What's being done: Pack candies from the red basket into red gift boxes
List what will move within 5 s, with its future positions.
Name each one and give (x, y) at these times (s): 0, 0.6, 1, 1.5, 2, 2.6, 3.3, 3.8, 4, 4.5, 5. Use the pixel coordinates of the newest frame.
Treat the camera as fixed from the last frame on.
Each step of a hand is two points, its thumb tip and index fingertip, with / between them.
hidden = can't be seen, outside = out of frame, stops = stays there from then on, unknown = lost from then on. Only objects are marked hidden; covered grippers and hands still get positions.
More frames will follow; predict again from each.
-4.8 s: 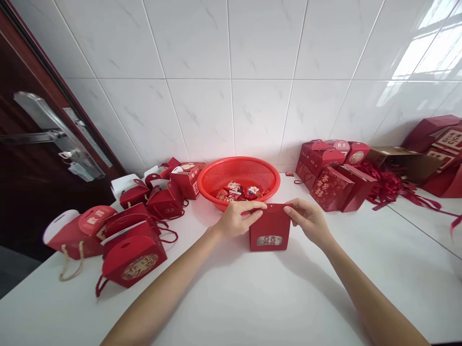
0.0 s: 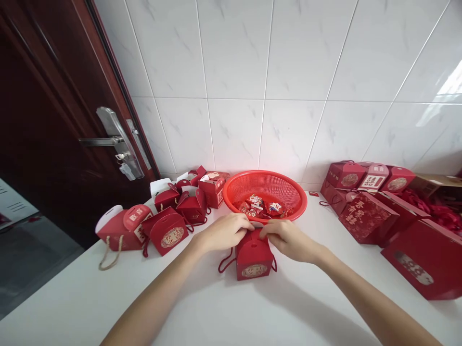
red gift box with rounded flaps and red cord handles: (253, 256) (251, 254) (256, 253) (263, 261) (260, 264) (260, 257) (266, 253) stops
dark red candy packet with round white label: hidden hidden hidden hidden hidden hidden hidden hidden (272, 195) (276, 189) (277, 187)
left hand: (244, 228)/(256, 236) (258, 229)/(246, 242) (260, 230)/(251, 244) (256, 242)/(253, 238) (240, 262)/(249, 238) (237, 250)/(247, 232) (251, 228)/(260, 210) (257, 202)/(261, 201) (255, 199)/(261, 197) (258, 198)/(261, 186) (260, 223)/(264, 220)
right hand: (273, 233)/(262, 243) (251, 271)/(259, 278) (254, 267)/(260, 270) (270, 275)/(282, 251) (272, 277)/(284, 253) (280, 260)/(290, 253) (273, 223)/(267, 216) (267, 212)/(271, 207) (270, 203)/(276, 196) (273, 194)/(282, 190) (274, 191)/(277, 189)

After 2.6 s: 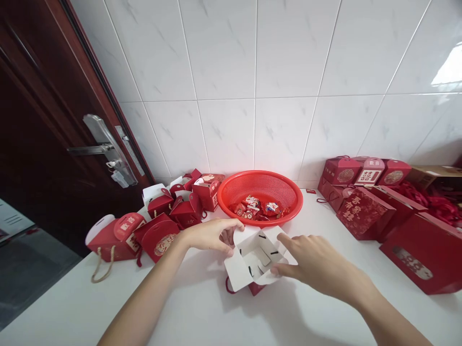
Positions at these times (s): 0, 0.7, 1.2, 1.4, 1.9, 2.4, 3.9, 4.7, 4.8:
dark red candy packet with round white label: hidden hidden hidden (268, 197) (271, 190) (272, 189) (281, 185) stops
left hand: (232, 257)/(242, 236) (247, 232)/(256, 212) (253, 204)/(257, 203) (251, 201)/(257, 199) (254, 200)/(256, 187) (256, 226)/(261, 222) (251, 227)/(254, 228) (252, 218)/(255, 219) (253, 215)/(255, 217)
right hand: (275, 265)/(286, 257) (269, 225)/(264, 219) (263, 214)/(267, 209) (265, 205)/(271, 197) (268, 196)/(277, 191) (269, 193)/(272, 191) (278, 187)/(281, 184) stops

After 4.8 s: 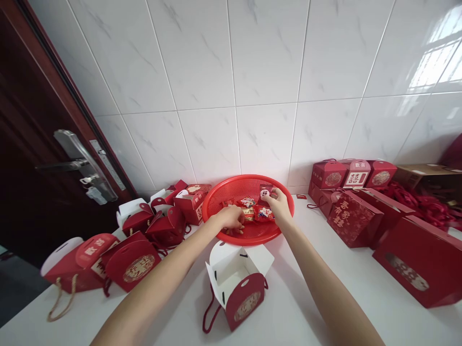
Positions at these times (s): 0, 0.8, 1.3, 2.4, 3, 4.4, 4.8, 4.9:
left hand: (240, 227)/(242, 229) (240, 213)/(247, 214) (235, 211)/(231, 211) (229, 203)/(233, 204) (239, 201)/(234, 202) (244, 207)/(247, 188) (250, 203)/(253, 186) (252, 200)/(254, 185)

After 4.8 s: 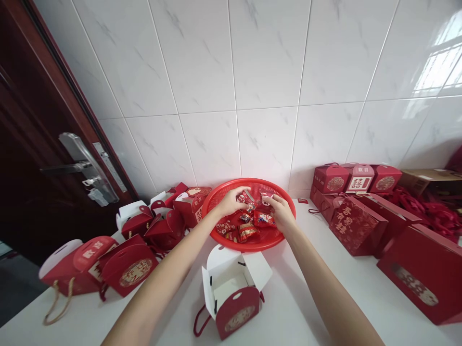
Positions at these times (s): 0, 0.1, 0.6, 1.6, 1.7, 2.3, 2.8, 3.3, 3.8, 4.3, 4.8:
dark red candy packet with round white label: (267, 199) (268, 200) (264, 199) (269, 198) (269, 198) (268, 201) (268, 199) (272, 192) (259, 223) (251, 230) (255, 225)
red and white printed candy packet: (245, 198) (246, 197) (252, 191) (257, 193) (257, 193) (255, 196) (256, 196) (260, 195) (244, 236) (239, 242) (244, 238)
small red candy with yellow label: hidden hidden hidden hidden hidden (238, 216) (234, 210) (222, 212) (223, 218) (234, 222) (235, 222)
left hand: (250, 208)/(253, 190) (252, 204)/(254, 189) (259, 191)/(257, 187) (236, 241)/(237, 231) (237, 242)/(239, 231) (243, 221)/(243, 217) (246, 200)/(244, 205) (227, 201)/(235, 202) (232, 219)/(237, 205) (234, 214)/(247, 204) (233, 215)/(236, 217)
right hand: (262, 197)/(264, 199) (263, 197)/(265, 199) (262, 198)/(259, 197) (266, 191)/(265, 193) (265, 191)/(264, 192) (264, 192)/(265, 195) (265, 192)/(265, 195) (271, 180)/(266, 189) (243, 219)/(252, 224) (239, 223)/(250, 229) (248, 223)/(264, 226)

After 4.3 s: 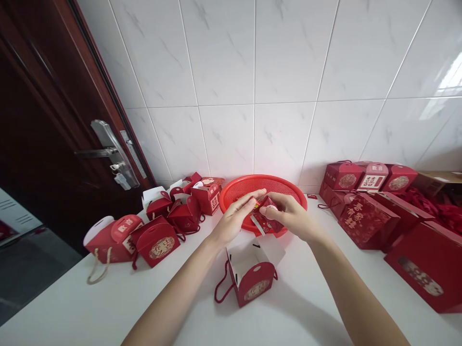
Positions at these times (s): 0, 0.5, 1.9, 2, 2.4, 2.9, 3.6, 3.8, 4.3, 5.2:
red gift box with rounded flaps and red cord handles: (250, 271) (250, 271) (255, 271) (259, 271) (270, 275) (274, 274) stops
dark red candy packet with round white label: (271, 213) (276, 209) (273, 233) (271, 233) (284, 208) (282, 205) (292, 197) (286, 202) stops
red and white printed candy packet: (260, 223) (265, 220) hidden hidden (267, 214) (263, 209) (264, 204) (263, 200) (263, 202) (260, 206)
small red candy with yellow label: (257, 205) (258, 204) (255, 239) (271, 263) stops
left hand: (257, 198)/(266, 191) (256, 199)/(256, 202) (242, 255)/(242, 248) (243, 260)/(247, 248) (246, 271)/(258, 253) (262, 213)/(251, 228) (254, 203)/(255, 220) (252, 203)/(257, 194) (262, 213)/(255, 187) (262, 205)/(265, 205)
right hand: (261, 207)/(270, 213) (269, 206)/(284, 210) (271, 234)/(279, 235) (270, 236)/(276, 239) (274, 202)/(277, 209) (274, 195)/(276, 203) (281, 189)/(285, 197) (276, 190)/(282, 203) (273, 203)/(272, 197) (269, 213)/(270, 200)

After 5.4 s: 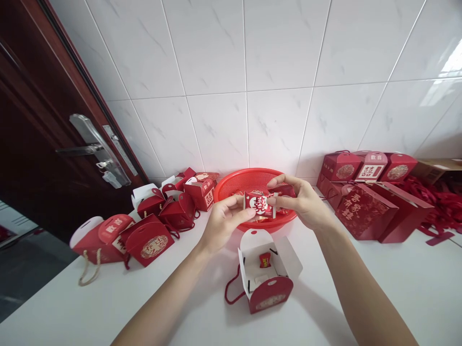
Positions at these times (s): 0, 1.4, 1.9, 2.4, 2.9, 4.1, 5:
dark red candy packet with round white label: (283, 196) (281, 197) (271, 205) (263, 208) (263, 209) (275, 201) (264, 210)
red and white printed candy packet: (259, 205) (258, 210) (253, 203) (248, 206) (248, 207) (266, 251) hidden
left hand: (257, 209)/(258, 203) (258, 210)/(253, 203) (252, 207)/(262, 208) (250, 202)/(240, 221) (251, 202)/(241, 222) (260, 254)/(277, 223) (262, 213)/(263, 226)
right hand: (267, 201)/(271, 189) (271, 182)/(271, 187) (264, 198)/(268, 200) (261, 221)/(268, 213) (260, 222)/(267, 214) (278, 203)/(280, 200) (264, 207)/(265, 205)

